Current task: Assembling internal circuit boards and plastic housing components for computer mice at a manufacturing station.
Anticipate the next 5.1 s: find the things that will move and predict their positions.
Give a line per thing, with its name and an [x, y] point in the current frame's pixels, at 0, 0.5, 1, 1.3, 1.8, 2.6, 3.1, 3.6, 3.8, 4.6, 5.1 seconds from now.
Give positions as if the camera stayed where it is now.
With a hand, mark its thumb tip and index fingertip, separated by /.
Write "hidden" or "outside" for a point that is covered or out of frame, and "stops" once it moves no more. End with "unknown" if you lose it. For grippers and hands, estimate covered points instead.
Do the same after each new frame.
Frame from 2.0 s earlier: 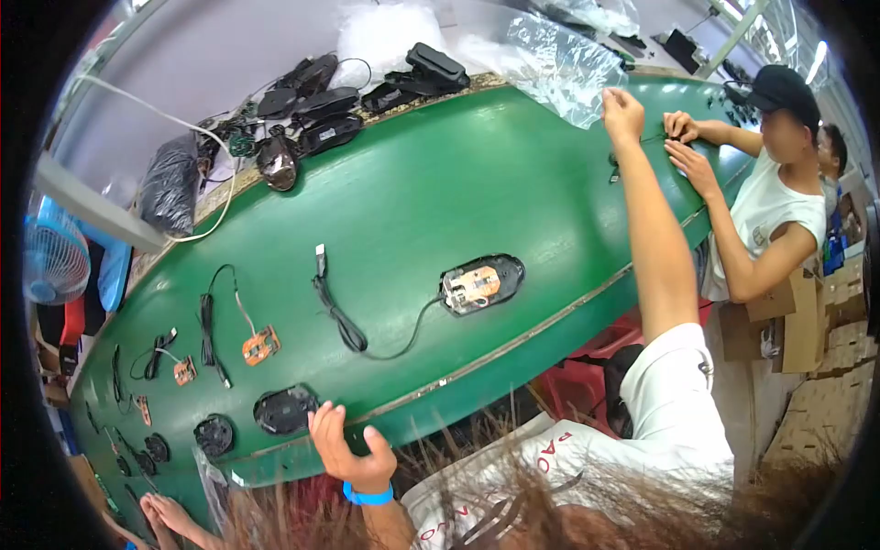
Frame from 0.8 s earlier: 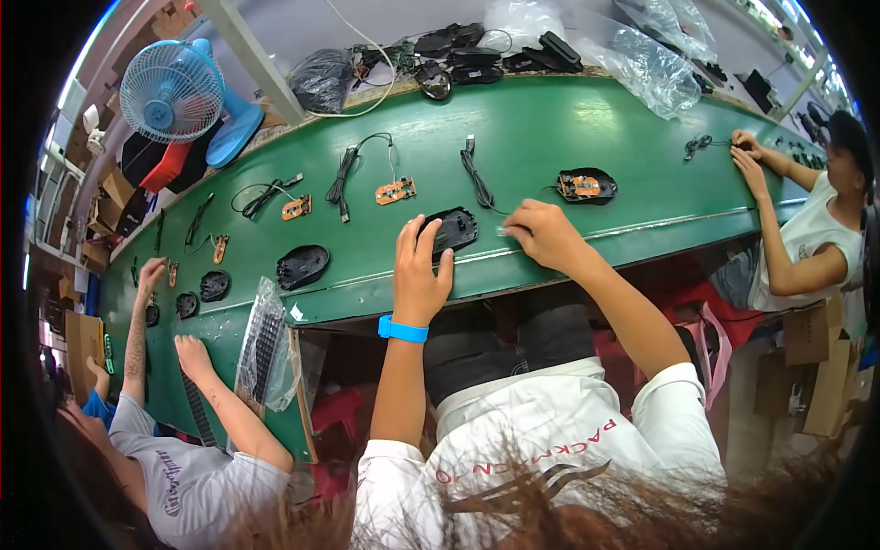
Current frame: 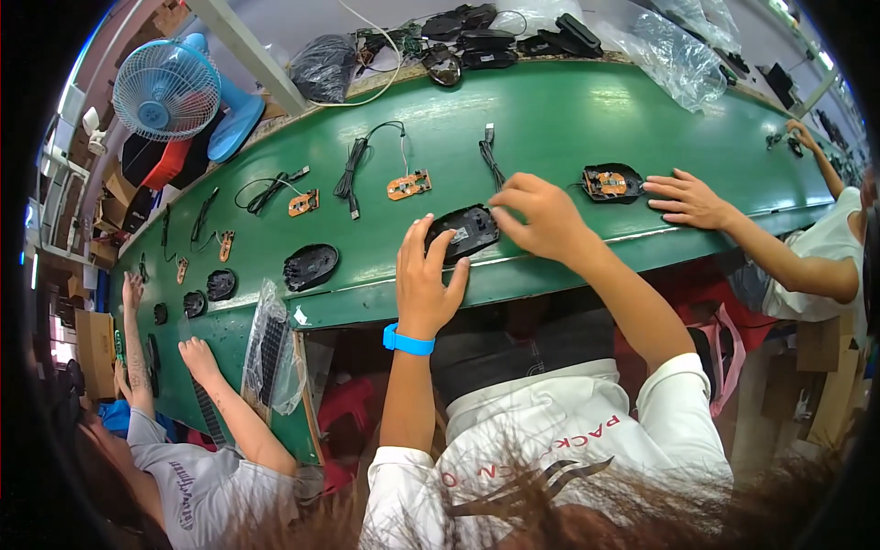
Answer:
black mouse bottom shell: [462, 234] [471, 228] [481, 222] stops
orange circuit board with USB cable: [408, 186] [408, 186] [408, 186] [408, 186] [443, 185] [439, 179] [461, 127] [465, 139] [472, 139] [502, 200] [512, 171]
left hand: [462, 262]/[451, 231] [462, 260]/[447, 225] [454, 263]/[427, 215] [436, 259]/[408, 210] [424, 202]/[424, 167] [410, 176]/[414, 168] [440, 150]/[435, 150] [446, 175]/[451, 160] [446, 184]/[450, 169] [439, 250]/[438, 241] [467, 227]/[460, 201]
right hand: [498, 214]/[496, 206] [549, 206]/[546, 197] [638, 128]/[637, 112] [584, 123]/[580, 105] [583, 120]/[581, 104] [454, 187]/[458, 178] [451, 150]/[465, 134] [453, 165]/[462, 143] [473, 166]/[477, 140] [516, 227]/[515, 207] [521, 201]/[521, 177]

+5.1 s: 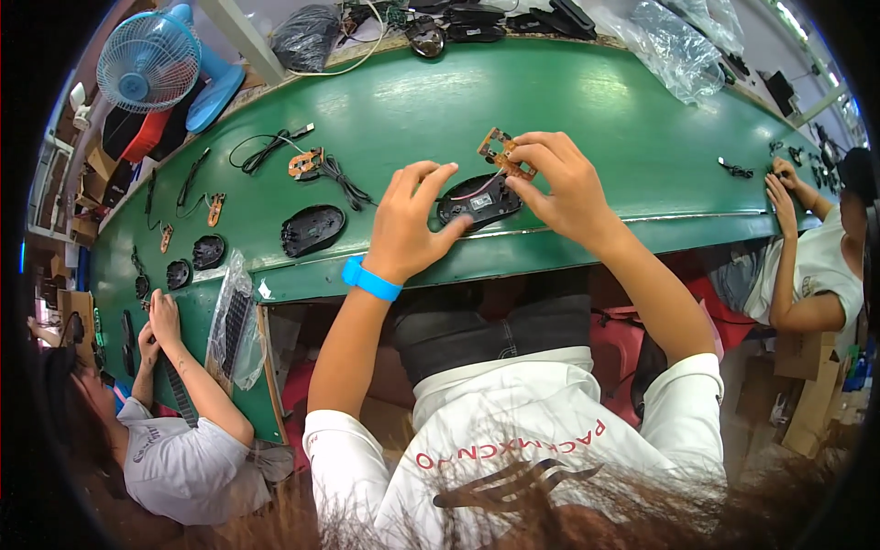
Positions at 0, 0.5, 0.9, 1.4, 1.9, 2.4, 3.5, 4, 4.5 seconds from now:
black mouse bottom shell: [478, 202] [478, 202] [478, 202] [485, 211] [511, 173] [503, 182] [515, 177] [529, 182] [540, 181]
orange circuit board with USB cable: [506, 154] [473, 169] [449, 167] [460, 186] [450, 186] [451, 199] [456, 212] stops
small clear plastic lens: [481, 201] [481, 201] [481, 201] [498, 185] [510, 174] [507, 183] hidden [532, 179] [540, 182]
left hand: [461, 206]/[454, 180] [441, 166]/[447, 153] [411, 159]/[425, 155] [420, 178]/[434, 169] [410, 181]/[425, 173] [413, 195]/[427, 186] [421, 209]/[433, 199] stops
right hand: [515, 183]/[516, 159] [491, 191]/[481, 168] [496, 188]/[493, 140] [484, 219]/[483, 188] [527, 203]/[525, 156] [518, 179]/[503, 160] [527, 169]/[534, 167] [537, 178]/[540, 174] [553, 189]/[554, 160]

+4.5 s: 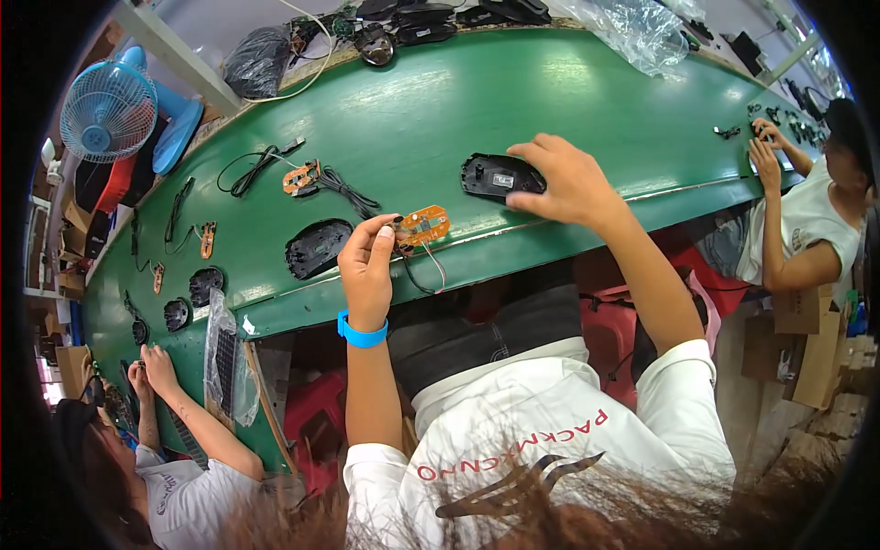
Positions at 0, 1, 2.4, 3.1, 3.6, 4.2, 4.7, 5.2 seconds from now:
black mouse bottom shell: [503, 179] [520, 173] [520, 173] [520, 173] [530, 170] [538, 174] [543, 173] [548, 172]
orange circuit board with USB cable: [421, 227] [483, 167] [528, 163] [534, 159] [537, 156] [538, 164] stops
left hand: [385, 228]/[396, 215] [462, 177]/[468, 159] [467, 174]/[466, 171] [476, 178]/[473, 175] [506, 200]/[514, 181] [517, 209]/[521, 181] [524, 211]/[528, 183] [529, 212]/[535, 184]
right hand: [518, 185]/[516, 155] [506, 184]/[498, 160] [531, 180]/[535, 156] [541, 176]/[545, 155] [544, 175]/[546, 153] [550, 178]/[548, 161] [551, 180]/[543, 166] [553, 180]/[543, 172]

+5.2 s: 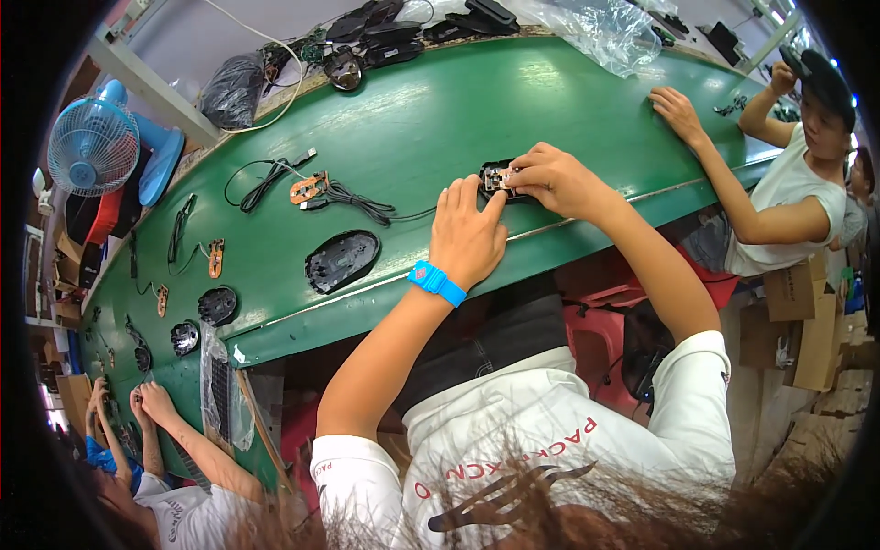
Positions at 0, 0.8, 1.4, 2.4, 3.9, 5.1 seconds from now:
black mouse bottom shell: [510, 183] [523, 185] [535, 185] [545, 178] [542, 152] [542, 152]
orange circuit board with USB cable: [502, 179] [514, 185] [530, 187] [540, 181] [535, 152] [535, 152]
left hand: [496, 223]/[501, 194] [483, 211]/[490, 182] [513, 197]/[516, 190] [519, 194]/[524, 187] [473, 263]/[488, 237] [338, 279]/[326, 261]
right hand: [519, 189]/[508, 181] [534, 212]/[512, 192] [554, 215]/[541, 193] [554, 217]/[545, 191] [599, 161]/[610, 133] [614, 77]/[616, 67]

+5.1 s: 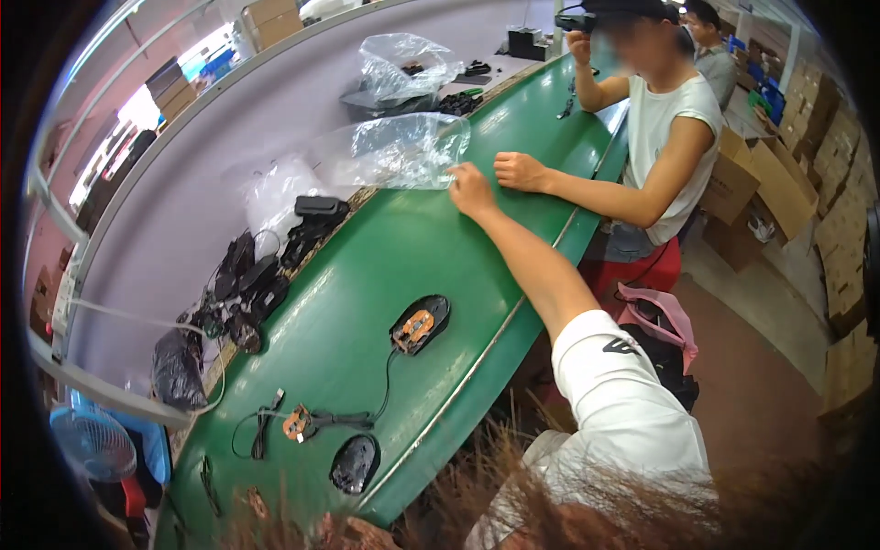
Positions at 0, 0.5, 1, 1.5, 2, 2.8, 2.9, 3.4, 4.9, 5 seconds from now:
black mouse bottom shell: [355, 463] [352, 461] [355, 463] [356, 460] [359, 462] [366, 450] stops
orange circuit board with USB cable: [297, 422] [297, 422] [297, 422] [297, 422] [297, 422] [297, 422] [297, 422] [299, 412] [341, 451] [341, 450]
small clear plastic lens: [448, 175] [468, 302] [375, 430] [354, 450] [353, 465] [358, 458] stops
left hand: [346, 493]/[328, 485] [374, 465]/[333, 445] [380, 461]/[336, 443] [378, 465]/[329, 444] [378, 468]/[337, 448] [323, 453]/[307, 437] [299, 426]/[290, 409] [294, 423]/[291, 410] [351, 479]/[346, 478] [351, 477]/[347, 477]
right hand: [451, 183]/[447, 173] [477, 297]/[467, 284] [391, 410]/[378, 407] [375, 436]/[364, 441] [377, 443]/[369, 449] [381, 389]/[375, 396] [379, 387]/[373, 393] [375, 382]/[368, 386] [375, 437]/[360, 436] [376, 437]/[361, 437]

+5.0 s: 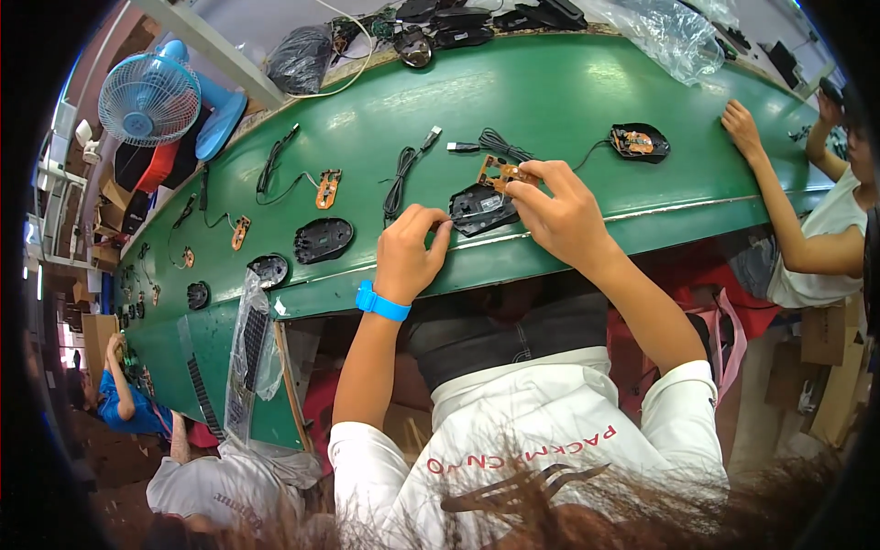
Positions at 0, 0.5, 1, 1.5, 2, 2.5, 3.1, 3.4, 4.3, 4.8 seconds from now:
orange circuit board with USB cable: [503, 175] [491, 186] [488, 182] [478, 175] [484, 187] [491, 203] stops
left hand: [446, 227]/[443, 223] [439, 225]/[434, 221] [438, 233]/[436, 220] [422, 235]/[420, 226] [422, 236]/[418, 227] [438, 230]/[434, 230] [444, 232]/[432, 236] [438, 228]/[429, 225] [450, 261]/[456, 224] [460, 266]/[465, 229]
right hand: [519, 201]/[513, 187] [508, 211]/[500, 198] [505, 207]/[502, 187] [498, 201]/[496, 179] [503, 212]/[496, 189] [509, 228]/[499, 207] [500, 224]/[492, 205] [505, 223]/[496, 204] [508, 224]/[499, 207] [508, 226]/[498, 211]

